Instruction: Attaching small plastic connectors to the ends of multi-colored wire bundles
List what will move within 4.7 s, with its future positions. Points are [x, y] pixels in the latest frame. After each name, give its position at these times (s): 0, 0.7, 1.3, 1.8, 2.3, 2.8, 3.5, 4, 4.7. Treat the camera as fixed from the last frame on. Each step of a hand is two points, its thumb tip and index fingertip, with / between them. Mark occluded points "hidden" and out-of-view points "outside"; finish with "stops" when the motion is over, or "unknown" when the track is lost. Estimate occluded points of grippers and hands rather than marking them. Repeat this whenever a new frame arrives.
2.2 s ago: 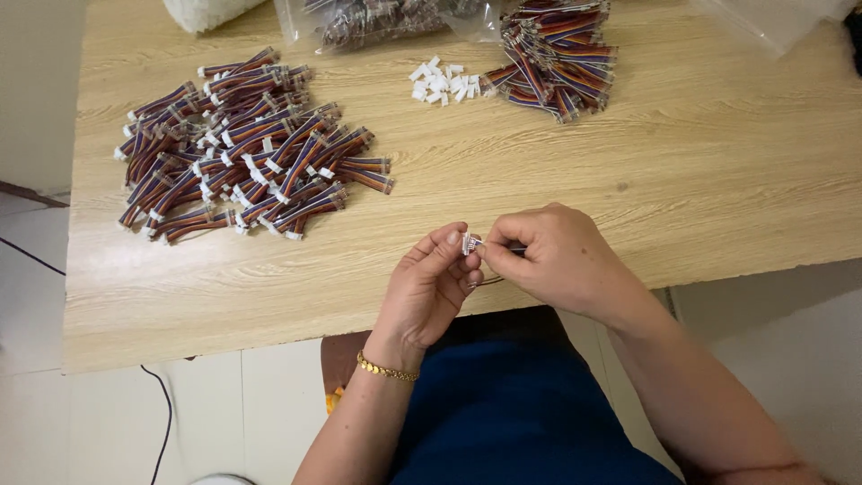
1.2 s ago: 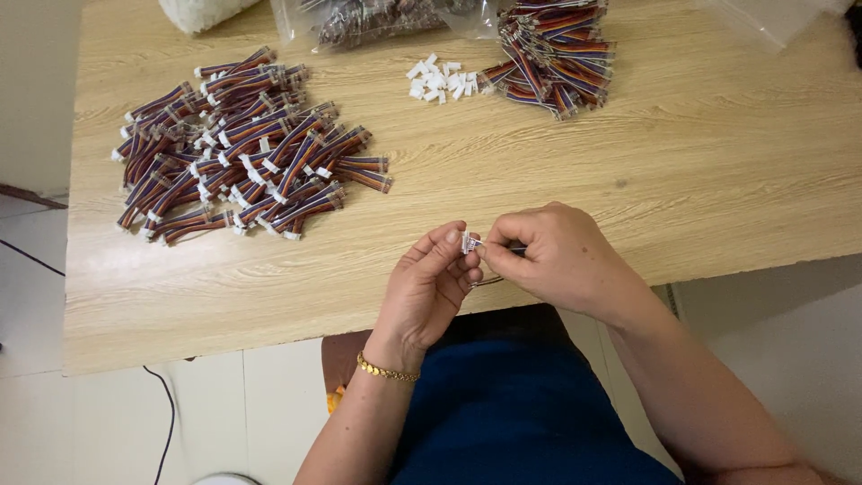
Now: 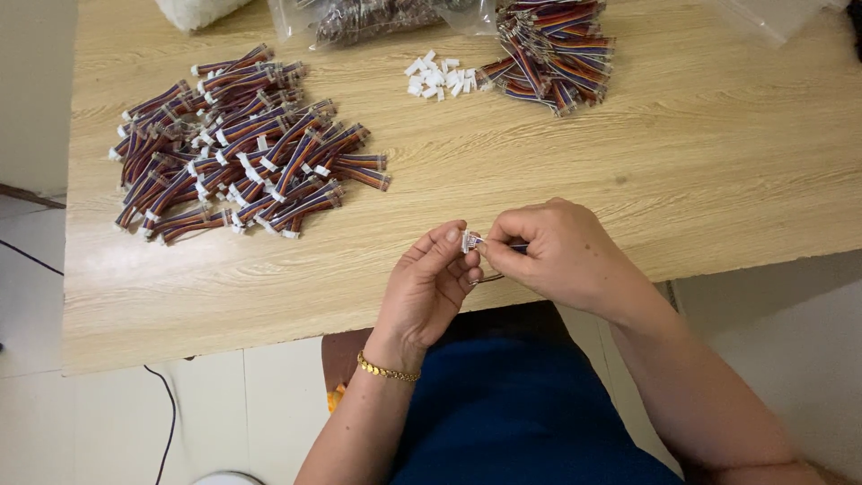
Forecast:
right hand: [488, 248]/[504, 260] [487, 243]/[505, 255] [485, 246]/[493, 256] [483, 242]/[493, 252] [481, 236]/[493, 248] [483, 240]/[495, 249] [486, 242]/[499, 253] [481, 241]/[493, 247] [479, 235]/[485, 239]

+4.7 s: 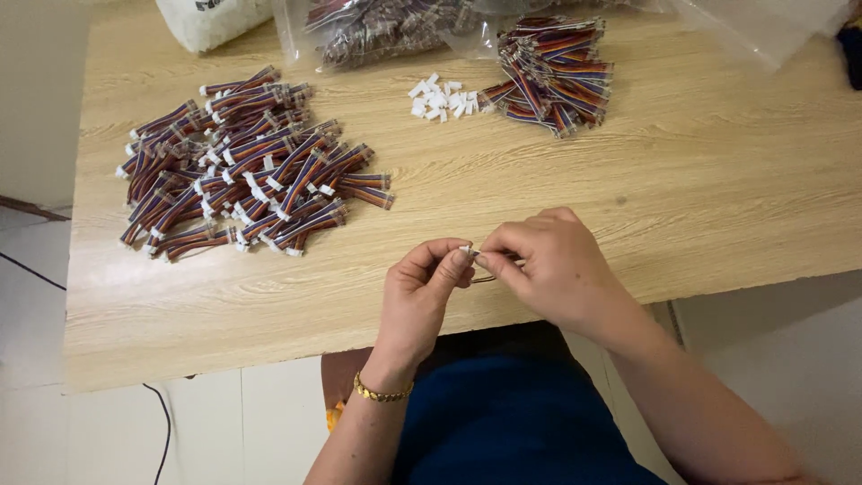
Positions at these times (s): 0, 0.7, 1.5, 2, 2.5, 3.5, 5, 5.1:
small white plastic connector: [465, 251] [464, 252] [459, 248] [456, 249] [455, 246] [418, 189] [458, 214] [457, 217]
multi-colored wire bundle: [497, 259] [495, 258] [492, 258] [488, 257] [486, 256] [465, 203] [494, 228] [494, 232]
left hand: [462, 252]/[466, 245] [462, 256]/[469, 246] [456, 250]/[466, 246] [453, 253]/[460, 244] [452, 245]/[462, 241] [377, 198]/[405, 189] [470, 251]/[460, 227] [439, 237]/[432, 215]
right hand: [483, 257]/[490, 261] [482, 248]/[489, 255] [475, 251]/[485, 253] [469, 250]/[487, 261] [472, 251]/[480, 265] [503, 208]/[496, 211] [481, 237]/[483, 246] [481, 240]/[485, 248]

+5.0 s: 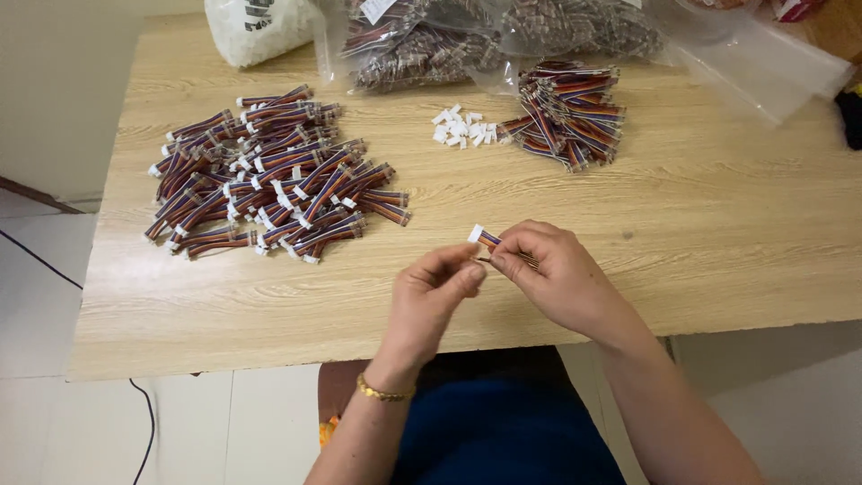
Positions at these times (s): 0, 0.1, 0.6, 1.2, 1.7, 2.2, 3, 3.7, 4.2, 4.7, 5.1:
small white plastic connector: [475, 234] [475, 237] [460, 248] [464, 255] [467, 259] [469, 261] [468, 264] [466, 263] [460, 260] [456, 254] [429, 227]
multi-colored wire bundle: [508, 251] [508, 253] [489, 256] [493, 257] [495, 259] [496, 261] [494, 264] [492, 263] [483, 261] [478, 256] [453, 226]
left hand: [483, 271]/[475, 247] [455, 255]/[449, 234] [454, 246]/[461, 236] [459, 255]/[466, 243] [459, 256]/[471, 246] [462, 258]/[476, 250] [461, 260]/[474, 250] [459, 262]/[472, 253] [458, 263]/[463, 250] [455, 258]/[459, 246] [427, 234]/[431, 221]
right hand: [496, 257]/[497, 266] [496, 260]/[499, 269] [483, 283]/[492, 287] [491, 274]/[492, 276] [495, 269]/[505, 282] [497, 269]/[508, 282] [494, 273]/[506, 284] [488, 274]/[501, 284] [487, 266]/[492, 275] [479, 263]/[482, 270] [456, 241]/[452, 232]

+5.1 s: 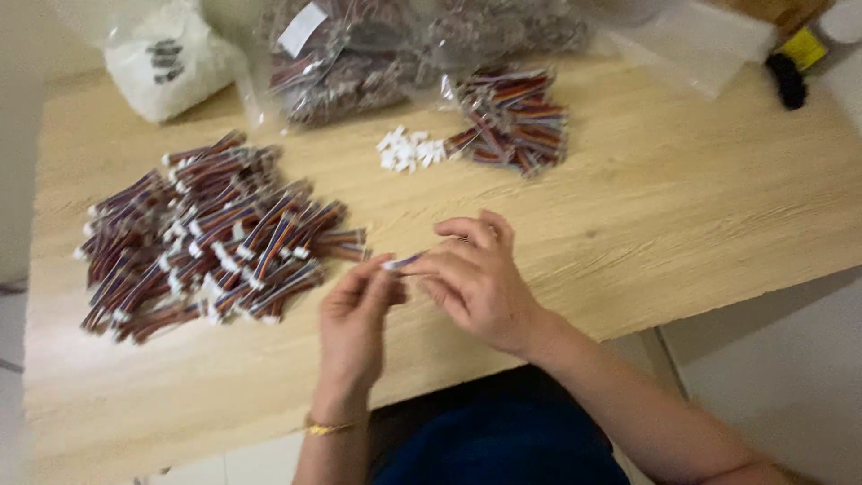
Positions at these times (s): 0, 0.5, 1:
multi-colored wire bundle: [415, 259] [248, 206] [248, 206]
left hand: [388, 274]/[390, 258] [219, 237]/[195, 226] [327, 256]/[314, 230]
right hand: [417, 283]/[412, 274] [499, 151]/[517, 167] [503, 149]/[512, 165]

